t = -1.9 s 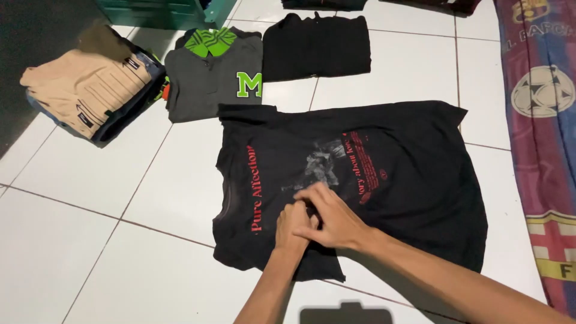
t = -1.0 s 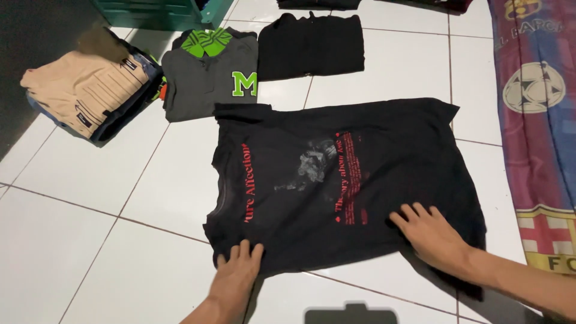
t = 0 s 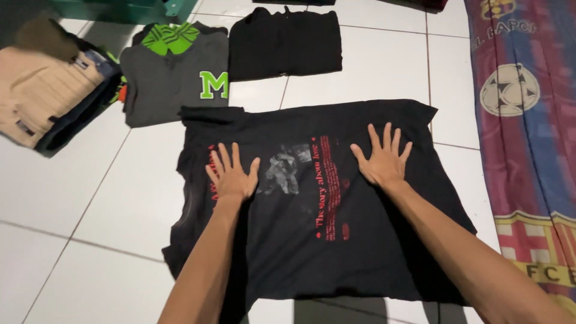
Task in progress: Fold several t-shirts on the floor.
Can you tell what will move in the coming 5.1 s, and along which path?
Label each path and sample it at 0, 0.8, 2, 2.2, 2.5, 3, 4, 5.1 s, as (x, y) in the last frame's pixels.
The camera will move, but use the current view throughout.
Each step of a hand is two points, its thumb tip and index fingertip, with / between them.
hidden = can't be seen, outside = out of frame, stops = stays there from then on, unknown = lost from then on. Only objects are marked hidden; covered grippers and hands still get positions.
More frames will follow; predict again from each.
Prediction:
black t-shirt with red lettering: (320, 205) (333, 164) (327, 186) (328, 191) (329, 191) (332, 188) (330, 187) (313, 199)
left hand: (257, 160)/(233, 144) (242, 90)/(236, 81) (260, 151)/(245, 107) (232, 163)/(243, 141) (219, 155)/(229, 140) (242, 135)/(218, 145) (205, 110)/(205, 123) (168, 187)/(154, 193)
right hand: (352, 148)/(372, 124) (388, 93)/(390, 77) (442, 130)/(435, 117) (447, 136)/(439, 124) (458, 134)/(453, 121) (454, 141)/(464, 128) (462, 113)/(476, 122) (431, 109)/(443, 108)

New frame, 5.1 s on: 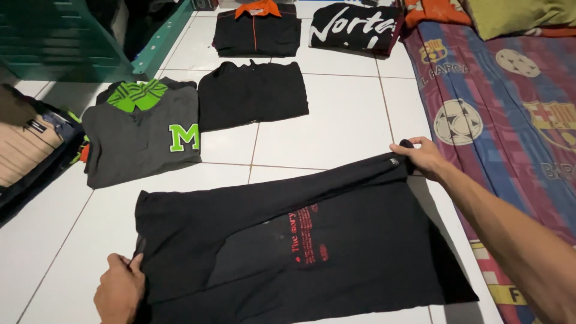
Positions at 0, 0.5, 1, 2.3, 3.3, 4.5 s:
black t-shirt with red lettering: (297, 248) (297, 244) (306, 233) (327, 213) (305, 229) (296, 245)
left hand: (140, 256)/(123, 266) (246, 191)/(235, 173) (294, 199)/(276, 172) (397, 148)/(394, 150) (309, 166)/(298, 154) (285, 203)/(283, 200)
right hand: (393, 146)/(404, 144) (413, 171)/(401, 159) (427, 161)/(427, 162) (414, 155)/(412, 155) (407, 161)/(415, 159) (390, 171)/(389, 157)

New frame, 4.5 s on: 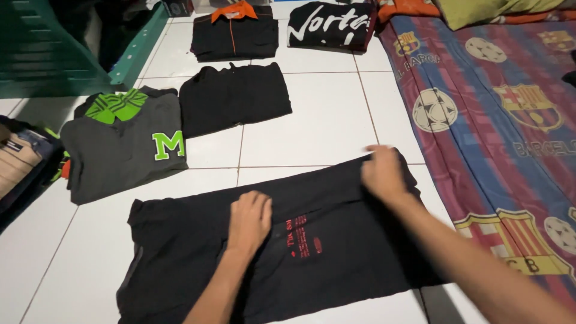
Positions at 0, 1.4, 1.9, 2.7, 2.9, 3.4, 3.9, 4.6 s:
black t-shirt with red lettering: (284, 243) (286, 248) (274, 246) (274, 249) (275, 252) (284, 246) (285, 241) (281, 249)
left hand: (270, 203)/(267, 200) (170, 279)/(137, 269) (175, 289)/(156, 277) (192, 290)/(185, 297) (181, 286)/(177, 288) (187, 268)/(126, 270) (133, 214)/(136, 223) (192, 228)/(167, 206)
right hand: (371, 163)/(369, 150) (252, 203)/(242, 192) (159, 234)/(157, 213) (168, 256)/(162, 236) (173, 270)/(164, 246) (176, 242)/(170, 225) (161, 237)/(162, 210) (200, 221)/(206, 198)

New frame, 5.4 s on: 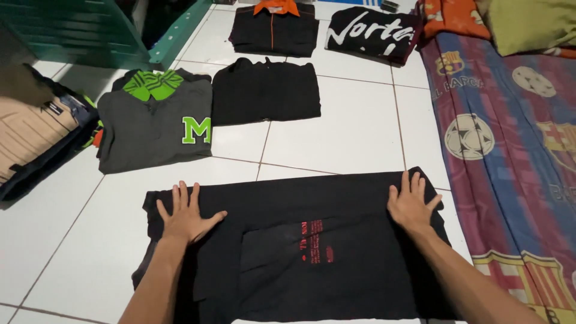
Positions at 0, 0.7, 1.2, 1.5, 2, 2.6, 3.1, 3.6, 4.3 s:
black t-shirt with red lettering: (297, 245) (288, 241) (309, 247) (304, 260) (299, 265) (302, 256) (301, 257) (306, 252) (304, 251)
left hand: (225, 212)/(194, 183) (282, 188)/(262, 170) (189, 259)/(176, 234) (191, 313)/(178, 287) (161, 311)/(154, 316) (157, 284)/(146, 281) (173, 264)/(182, 255) (180, 244)/(176, 236) (161, 213)/(168, 227)
right hand: (392, 187)/(407, 171) (381, 188)/(392, 168) (357, 209)/(355, 185) (236, 296)/(224, 281) (226, 290)/(225, 283) (231, 292)/(227, 281) (217, 228)/(220, 223) (220, 210)/(228, 193) (229, 198)/(231, 177)

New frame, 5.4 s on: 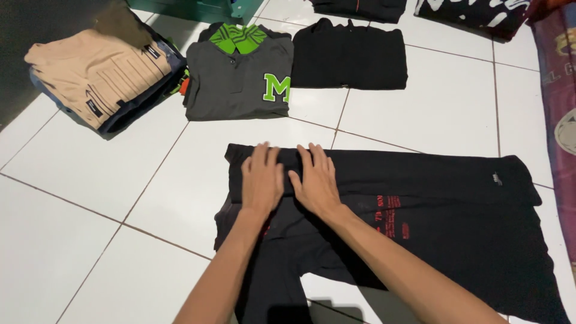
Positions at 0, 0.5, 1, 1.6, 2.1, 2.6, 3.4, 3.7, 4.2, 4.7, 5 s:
black t-shirt with red lettering: (376, 223) (374, 217) (366, 195) (370, 205) (367, 198) (366, 198) (375, 184) (367, 179) (363, 173) (359, 171) (367, 174)
left hand: (279, 168)/(269, 149) (296, 167)/(274, 141) (296, 144)/(277, 118) (325, 288)/(333, 237) (448, 285)/(448, 267) (465, 271)/(443, 258) (418, 207)/(401, 209) (410, 189)/(394, 193) (409, 187)/(395, 178) (457, 211)/(457, 185) (453, 215)/(441, 181)
right hand: (293, 173)/(304, 147) (440, 160)/(465, 151) (446, 139)/(470, 129) (503, 267)/(516, 229) (547, 303)/(542, 281) (561, 295)/(561, 283) (560, 211)/(569, 208) (543, 195)/(559, 196) (535, 190)/(554, 190) (465, 204)/(471, 180) (505, 205)/(518, 183)

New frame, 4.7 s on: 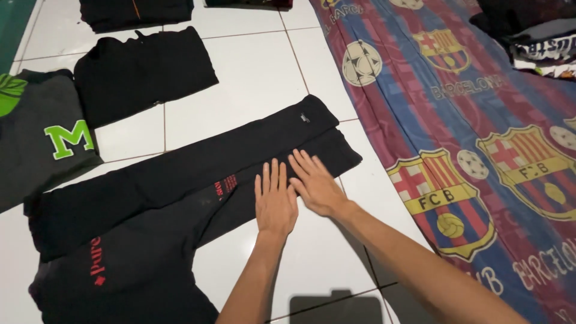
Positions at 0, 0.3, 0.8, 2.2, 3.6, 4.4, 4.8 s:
black t-shirt with red lettering: (193, 198) (206, 195) (201, 202) (196, 195) (197, 200) (207, 201) (206, 202)
left hand: (293, 186)/(284, 164) (290, 192)/(269, 168) (210, 253)/(177, 225) (56, 302)/(56, 308) outside (37, 298)/(29, 313) (52, 298)/(11, 300)
right hand: (295, 178)/(291, 155) (326, 161)/(328, 137) (252, 217)/(231, 202) (37, 181)/(54, 176) (112, 191)/(110, 169) (179, 225)/(180, 208) (183, 217)/(185, 209)

